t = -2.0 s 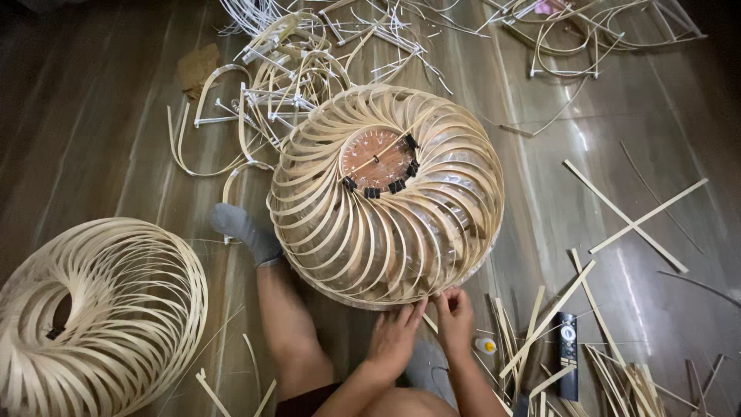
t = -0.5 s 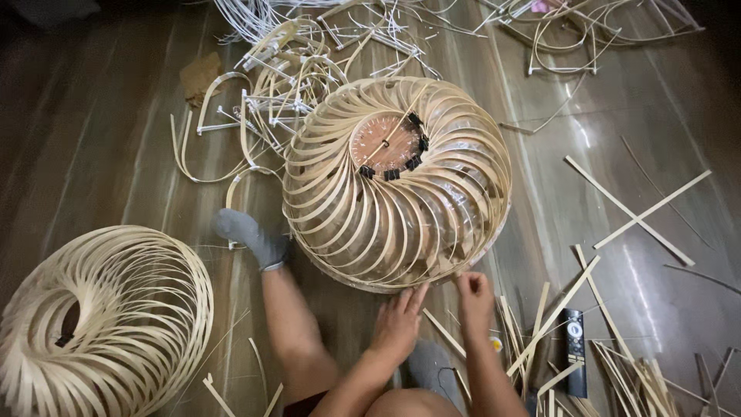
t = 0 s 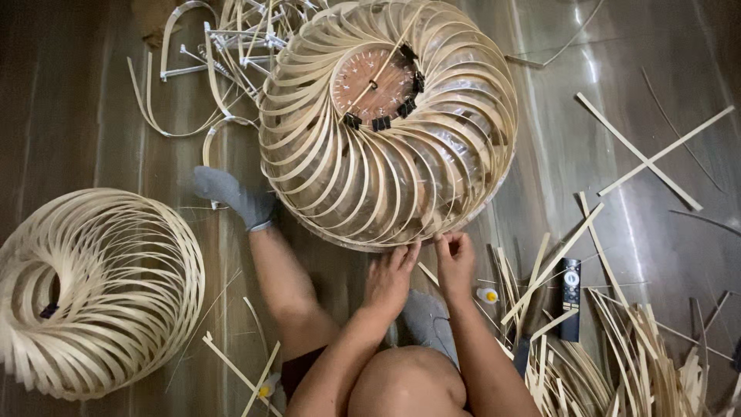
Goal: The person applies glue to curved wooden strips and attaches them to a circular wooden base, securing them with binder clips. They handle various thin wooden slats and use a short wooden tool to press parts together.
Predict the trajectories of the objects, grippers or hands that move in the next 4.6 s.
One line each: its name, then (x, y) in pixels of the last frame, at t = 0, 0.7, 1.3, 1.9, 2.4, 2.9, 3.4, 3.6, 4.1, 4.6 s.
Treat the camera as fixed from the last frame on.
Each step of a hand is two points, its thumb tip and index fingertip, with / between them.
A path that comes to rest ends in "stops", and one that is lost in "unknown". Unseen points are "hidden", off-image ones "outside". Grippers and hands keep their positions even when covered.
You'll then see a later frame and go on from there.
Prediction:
glue bottle with yellow nozzle: (489, 295) (489, 295) (489, 295) (489, 295) (489, 295) (489, 295) (489, 295) (489, 295) (501, 287) (524, 236)
left hand: (404, 272)/(417, 240) (385, 273)/(392, 241) (376, 273)/(369, 240) (368, 272)/(363, 237) (361, 268)/(358, 238) (358, 274)/(351, 241) (352, 273)/(352, 245) (360, 270)/(366, 241) (385, 271)/(386, 235) (394, 272)/(386, 234)
right hand: (440, 235)/(444, 242) (415, 247)/(413, 237) (394, 259)/(387, 239) (390, 263)/(379, 240) (387, 264)/(372, 242) (378, 264)/(367, 244) (391, 281)/(383, 270) (444, 316)/(446, 306) (482, 291)/(505, 276) (501, 245)/(515, 233)

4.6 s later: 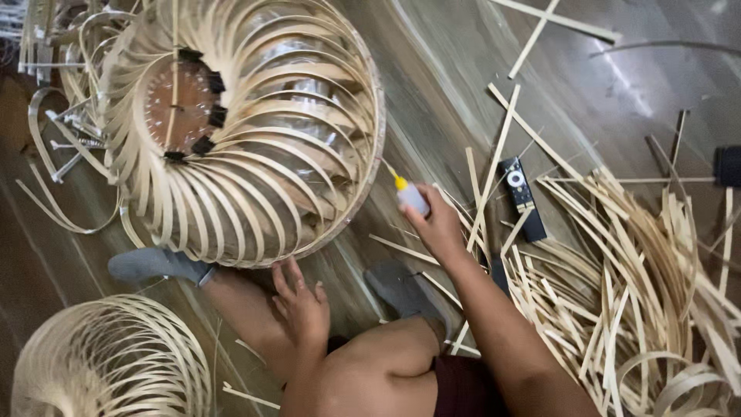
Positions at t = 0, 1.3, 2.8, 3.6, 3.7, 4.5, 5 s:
glue bottle with yellow nozzle: (410, 196) (404, 177) (407, 178) (405, 198) (404, 198) (396, 212) (387, 221)
left hand: (317, 283)/(287, 255) (355, 345)/(338, 303) (407, 389)/(405, 330) (410, 385)/(409, 325) (412, 386)/(411, 324) (414, 372)/(410, 316) (412, 372)/(409, 314)
right hand: (403, 208)/(415, 187) (398, 179)/(412, 164) (395, 180)/(407, 165) (391, 203)/(404, 187) (392, 203)/(403, 187) (384, 218)/(393, 201) (377, 226)/(386, 208)

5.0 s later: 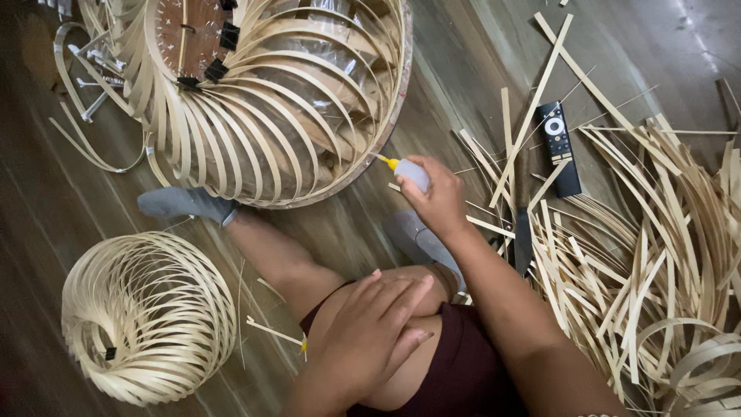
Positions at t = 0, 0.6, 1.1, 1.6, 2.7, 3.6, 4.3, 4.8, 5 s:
spiral wooden strip lampshade on round base: (264, 79) (264, 79) (264, 79) (264, 79) (264, 79) (291, 70) (211, 121) (212, 131) (212, 131)
glue bottle with yellow nozzle: (409, 174) (397, 185) (381, 194) (367, 202) (425, 188) (440, 197) stops
left hand: (425, 335)/(426, 277) (425, 335)/(422, 279) (422, 334)/(418, 278) (419, 331)/(414, 275) (416, 343)/(410, 286) (265, 205)/(284, 200) (359, 256)/(365, 236) (357, 245)/(337, 204) (356, 243)/(345, 206)
right hand: (400, 178)/(411, 158) (389, 189)/(398, 170) (377, 200)/(383, 177) (361, 210)/(367, 185) (423, 196)/(428, 171) (387, 223)/(395, 187) (372, 150)/(378, 110) (355, 194)/(347, 180) (361, 191)/(357, 185)

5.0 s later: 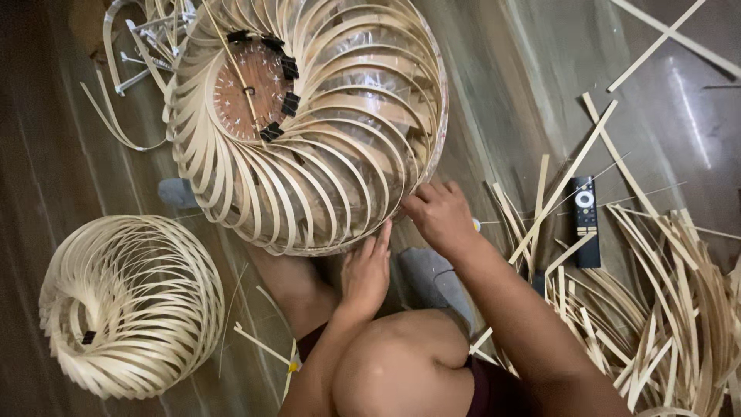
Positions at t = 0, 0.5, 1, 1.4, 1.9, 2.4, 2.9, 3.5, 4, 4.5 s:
knife with wooden handle: (538, 266) (538, 266) (538, 266) (523, 284) (545, 255) (299, 315) (315, 300) (295, 268) (294, 266) (353, 240)
left hand: (388, 256)/(386, 220) (378, 252)/(388, 219) (384, 263)/(380, 229) (385, 295)/(388, 274) (377, 282)/(378, 243) (343, 313)/(324, 301) (352, 312)/(329, 302) (334, 270)/(310, 262) (346, 270)/(322, 262) (392, 243)/(369, 220)
right hand: (408, 210)/(406, 204) (407, 210)/(408, 200) (552, 246)/(553, 245) (525, 271)/(547, 269) (543, 280)/(562, 269) (410, 232)/(411, 210) (412, 214)/(406, 196) (392, 203)/(397, 189) (394, 201)/(396, 190) (395, 207)/(397, 198)

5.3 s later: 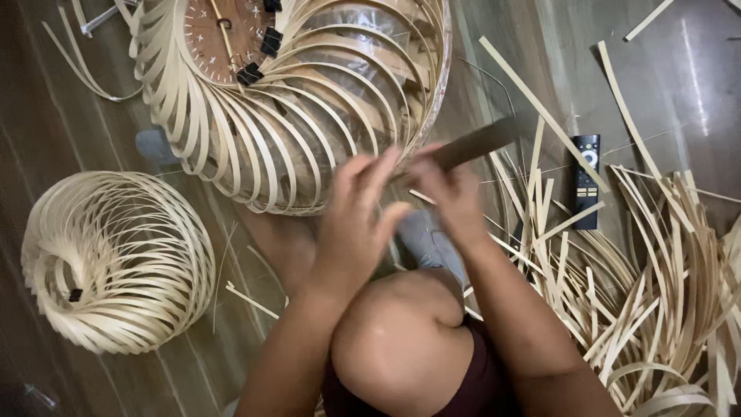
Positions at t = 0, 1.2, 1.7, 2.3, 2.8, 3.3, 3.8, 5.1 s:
knife with wooden handle: (454, 153) (441, 232) (515, 190) (521, 219) (523, 229) stops
left hand: (401, 209)/(388, 160) (366, 219)/(378, 182) (365, 218)/(378, 184) (376, 224)/(380, 186) (371, 219)/(379, 185) (373, 221)/(376, 186) (376, 217)/(380, 182) (377, 220)/(374, 180)
right hand: (420, 167)/(422, 152) (414, 228)/(416, 207) (500, 180)/(479, 175) (484, 195)/(483, 183) (398, 170)/(397, 163) (405, 192)/(408, 177) (421, 167)/(424, 151) (399, 155)/(408, 159)

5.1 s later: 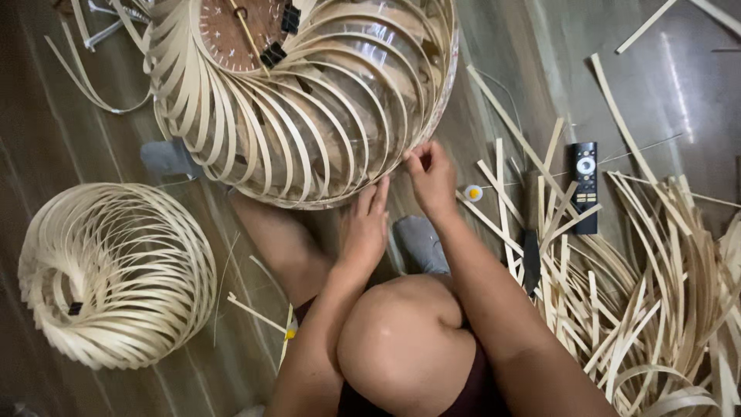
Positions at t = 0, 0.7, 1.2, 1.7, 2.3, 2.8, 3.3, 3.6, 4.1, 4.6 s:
glue bottle with yellow nozzle: (472, 192) (472, 192) (472, 192) (467, 183) (459, 171) (458, 171) (447, 182) (446, 183) (476, 196) hidden
left hand: (386, 218)/(383, 177) (382, 209)/(388, 174) (379, 209)/(392, 174) (381, 206)/(393, 169) (381, 211)/(389, 168) stops
right hand: (408, 153)/(417, 158) (406, 155)/(413, 159) (484, 198)/(494, 183) (456, 198)/(468, 176) (446, 183)/(462, 161) (446, 185)/(460, 163) (434, 194)/(448, 171) (435, 196)/(449, 173) (474, 207)/(476, 188) (431, 127)/(431, 114)

